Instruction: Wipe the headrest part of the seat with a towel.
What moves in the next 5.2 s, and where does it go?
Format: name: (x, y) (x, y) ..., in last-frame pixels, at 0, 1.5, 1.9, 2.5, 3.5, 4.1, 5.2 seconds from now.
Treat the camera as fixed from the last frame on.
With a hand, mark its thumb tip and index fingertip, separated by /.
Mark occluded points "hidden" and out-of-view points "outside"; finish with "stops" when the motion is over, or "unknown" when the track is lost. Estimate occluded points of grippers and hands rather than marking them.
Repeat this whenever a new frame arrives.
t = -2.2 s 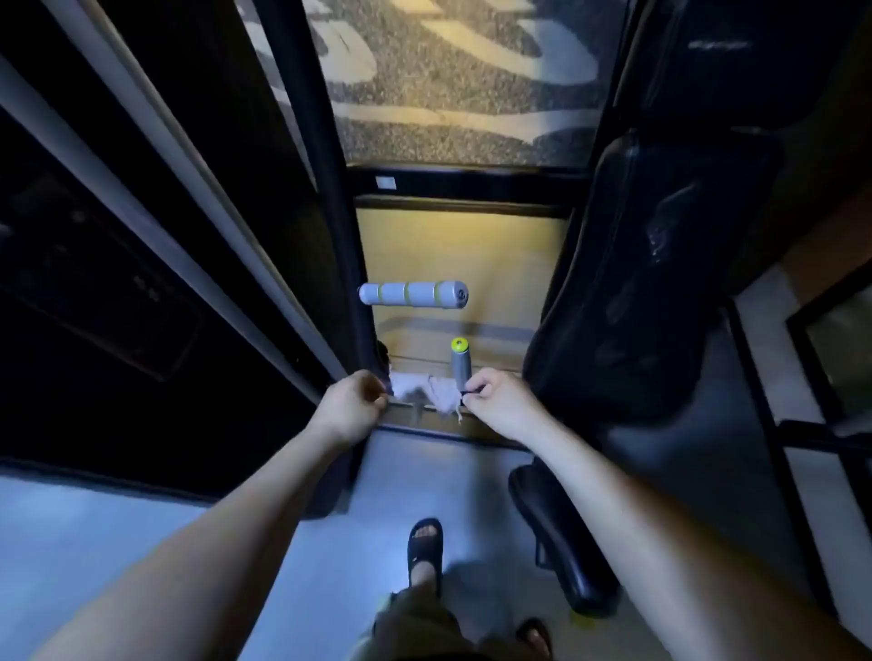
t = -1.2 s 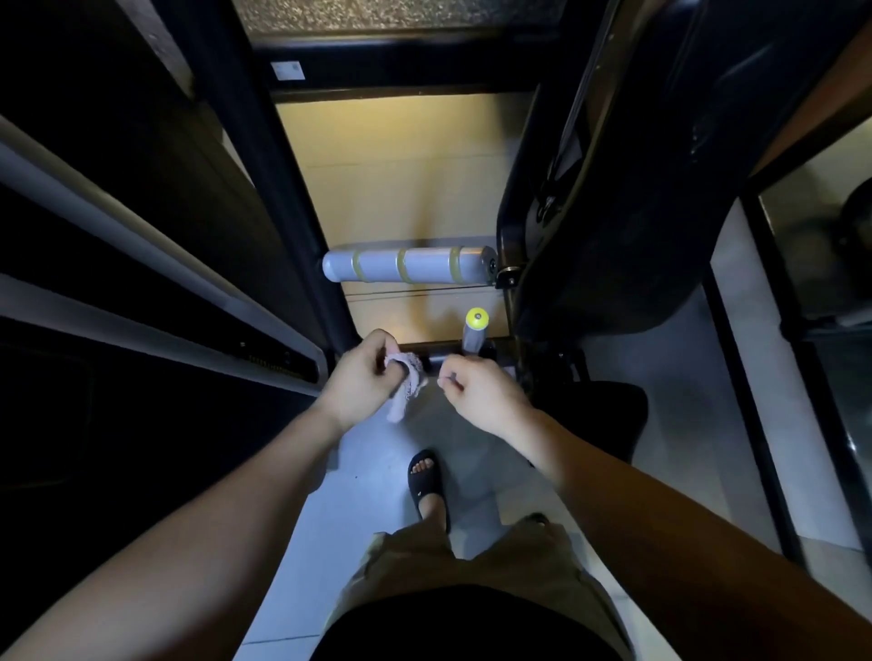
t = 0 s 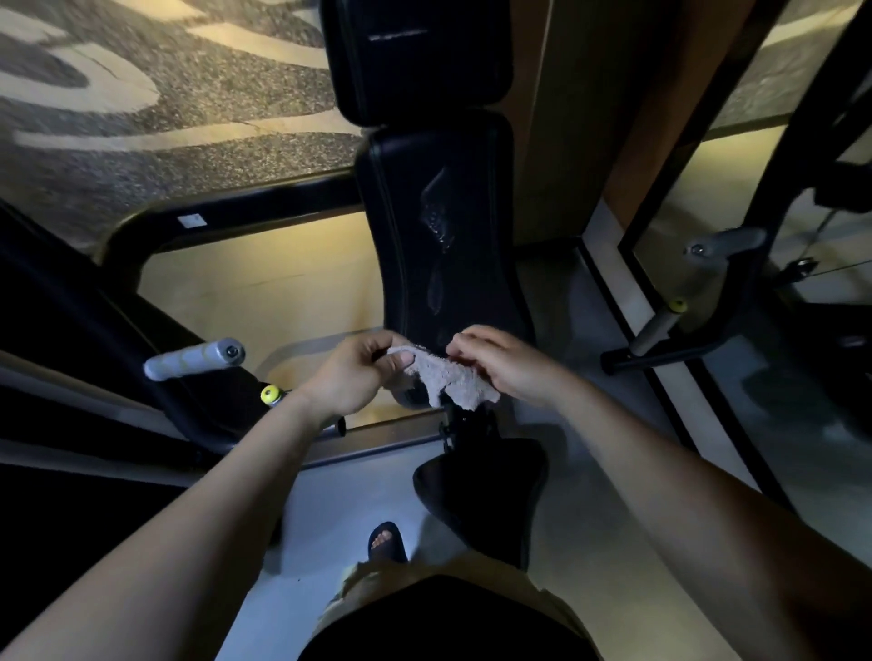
small pale towel: (450, 379) (456, 271) (486, 273) (483, 160) outside outside outside
left hand: (405, 354)/(411, 365) (415, 245)/(404, 239) (479, 254)/(480, 243) (385, 106)/(396, 111) (371, 44)/outside (381, 29)/outside (399, 31)/outside
right hand: (450, 345)/(447, 356) (471, 266)/(465, 260) (505, 237)/(503, 220) (489, 139)/(478, 116) outside outside outside

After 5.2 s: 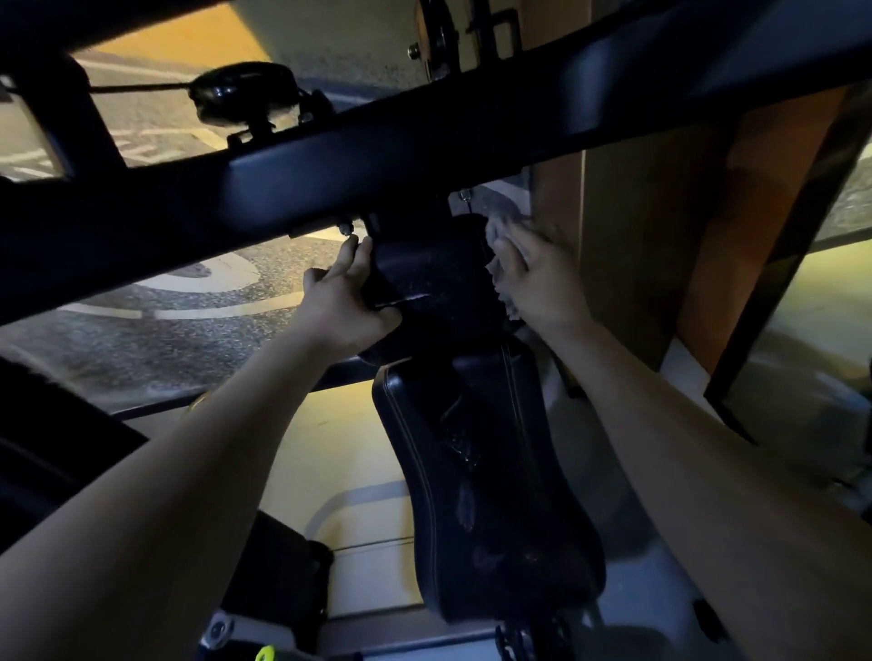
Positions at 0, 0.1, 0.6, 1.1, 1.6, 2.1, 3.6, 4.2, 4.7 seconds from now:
small pale towel: (501, 259) (503, 267) (504, 265) (491, 243) (503, 248) (519, 296) (496, 289) (475, 286) (468, 260)
left hand: (395, 307)/(368, 236) (395, 325)/(368, 235) (387, 352)/(366, 236) stops
right hand: (498, 246)/(500, 220) (503, 264)/(508, 225) (503, 257)/(501, 234) (501, 246)/(496, 223) (511, 238)/(509, 222) (522, 294)/(526, 282) (508, 310)/(493, 285) (488, 306)/(475, 269) (478, 283)/(469, 249)

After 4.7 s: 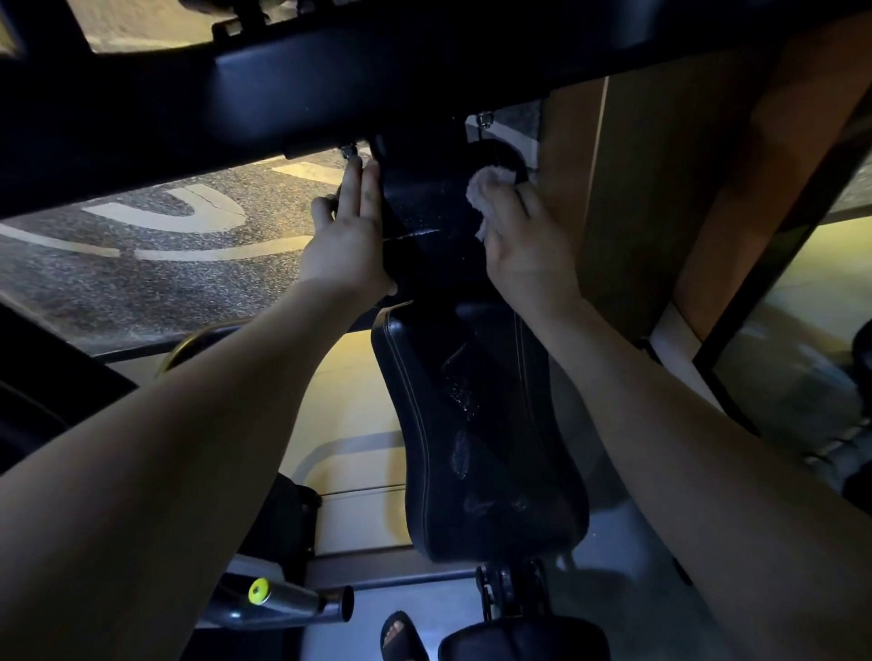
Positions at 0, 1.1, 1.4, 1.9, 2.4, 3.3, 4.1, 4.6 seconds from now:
small pale towel: (486, 192) (479, 143) (456, 156) (454, 151) (419, 160) (399, 162) (457, 149) (463, 243)
left hand: (388, 288)/(366, 163) (385, 273)/(364, 160) (386, 276)/(364, 164) (381, 269)/(362, 160) (379, 271)/(363, 161) (356, 265)/(335, 176) (375, 266)/(329, 176) (387, 293)/(328, 180)
right hand: (496, 219)/(488, 179) (495, 152)/(479, 127) (475, 168)/(444, 146) (458, 145)/(458, 147) (435, 163)/(433, 161) (413, 177)/(401, 163) (446, 171)/(463, 162) (473, 251)/(460, 231)

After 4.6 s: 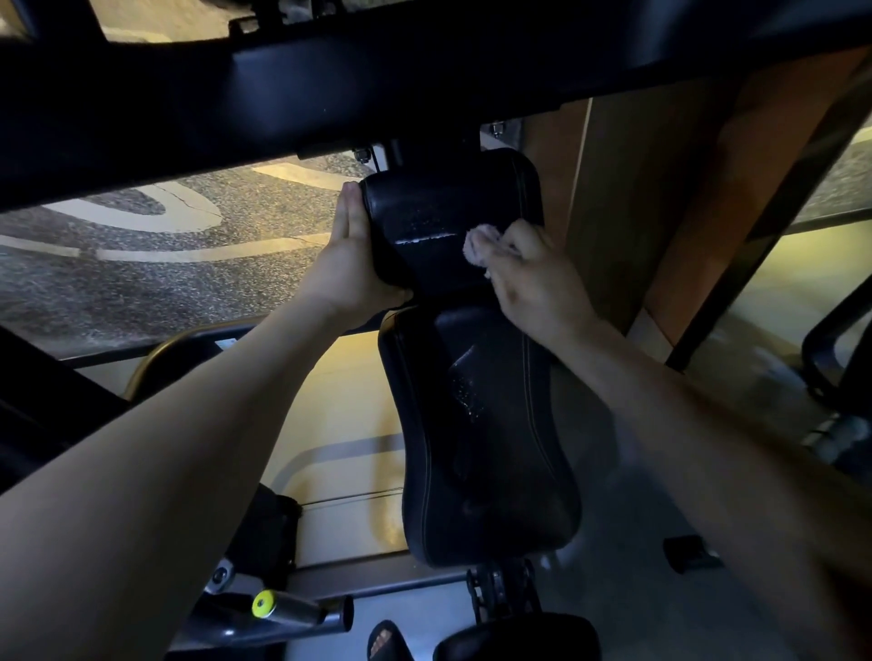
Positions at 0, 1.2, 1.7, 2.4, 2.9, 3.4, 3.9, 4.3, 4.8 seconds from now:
small pale towel: (481, 247) (498, 243) (499, 225) (497, 232) (469, 178) (457, 193) (444, 226) (432, 216) (429, 274)
left hand: (402, 296)/(347, 182) (397, 288)/(349, 188) (400, 283)/(347, 191) (442, 294)/(361, 270) (431, 288)/(380, 278) (431, 286)/(362, 265) (429, 286)/(362, 262) (426, 306)/(365, 270) (418, 317)/(357, 266)
right hand: (492, 255)/(478, 235) (513, 261)/(506, 233) (513, 241)/(507, 226) (507, 241)/(490, 224) (494, 188)/(477, 174) (484, 217)/(467, 191) (472, 244)/(447, 222) (459, 236)/(435, 216) (439, 289)/(422, 269)

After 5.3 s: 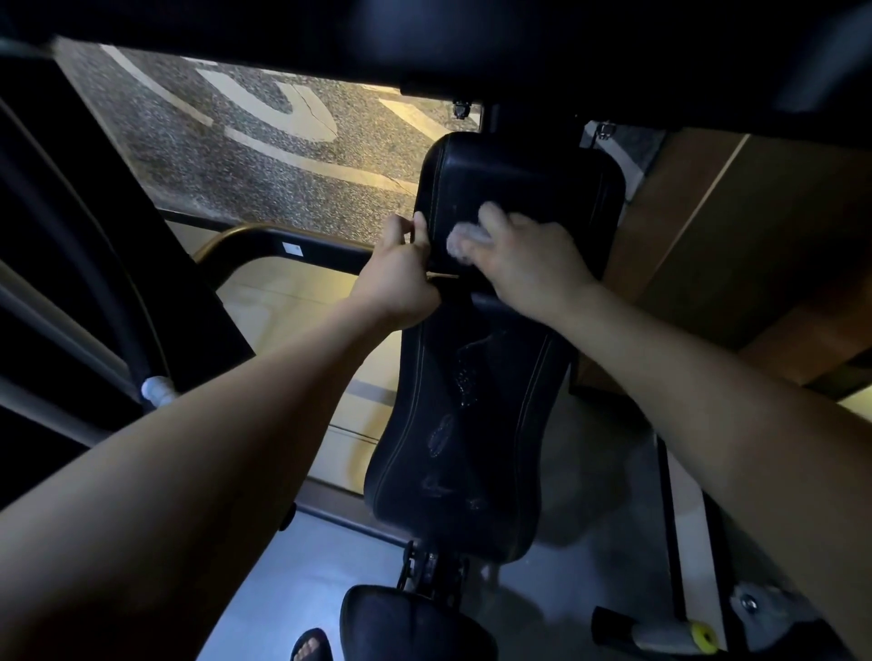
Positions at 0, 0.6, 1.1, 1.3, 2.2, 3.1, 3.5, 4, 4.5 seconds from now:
small pale towel: (466, 241) (458, 152) (438, 159) (448, 138) (466, 160) (497, 146) (461, 153) (548, 141) (591, 144)
left hand: (427, 285)/(412, 214) (424, 288)/(411, 217) (421, 279)/(414, 214) (408, 271)/(415, 213) (420, 242)/(429, 166) (465, 243)/(427, 157) (445, 253)/(422, 162) (447, 260)/(425, 159) (443, 261)/(427, 160)
right hand: (480, 248)/(474, 234) (481, 174)/(473, 133) (471, 175)/(454, 144) (472, 151)/(476, 130) (488, 182)/(480, 147) (520, 163)/(517, 155) (473, 186)/(469, 155) (564, 159)/(560, 162) (610, 155)/(616, 160)

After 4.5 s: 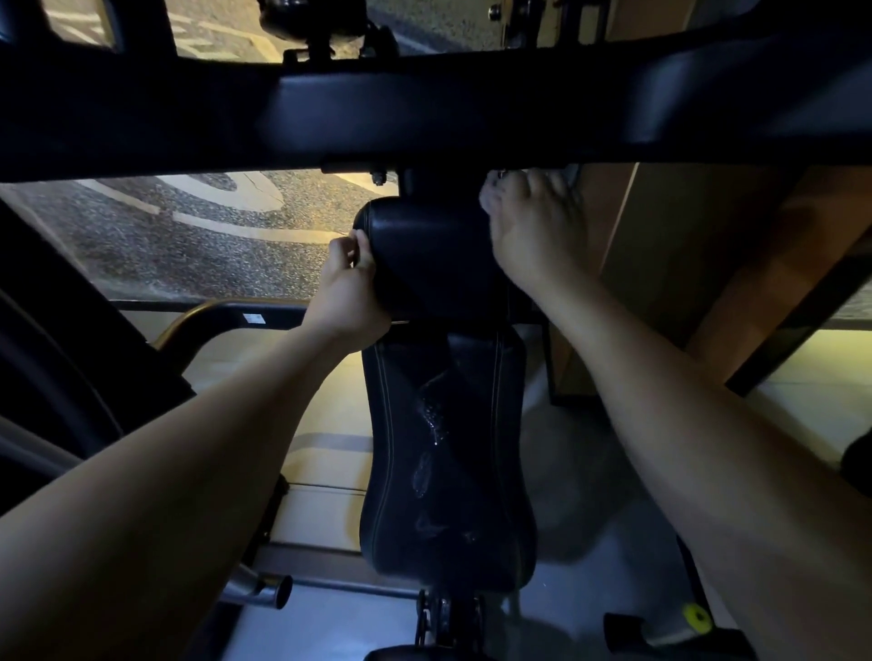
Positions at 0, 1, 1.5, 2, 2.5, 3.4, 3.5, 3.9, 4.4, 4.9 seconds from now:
small pale towel: (489, 192) (454, 352) (440, 343) (442, 340) (474, 233) (416, 221) (447, 214) (392, 216) (364, 226) (368, 215)
left hand: (386, 311)/(354, 226) (445, 356)/(453, 308) (410, 317)/(421, 324) (430, 336)/(428, 299) (453, 248)/(473, 216) (410, 260)/(417, 212) (447, 255)/(454, 213) (389, 246)/(398, 208) (378, 238)/(376, 210) (364, 210)/(379, 199)
right hand: (506, 199)/(514, 201) (466, 317)/(461, 329) (422, 343)/(442, 306) (465, 316)/(463, 308) (500, 240)/(496, 241) (513, 238)/(524, 206) (506, 229)/(516, 204) (498, 205)/(498, 200) (501, 208)/(502, 197) (501, 208)/(504, 195)

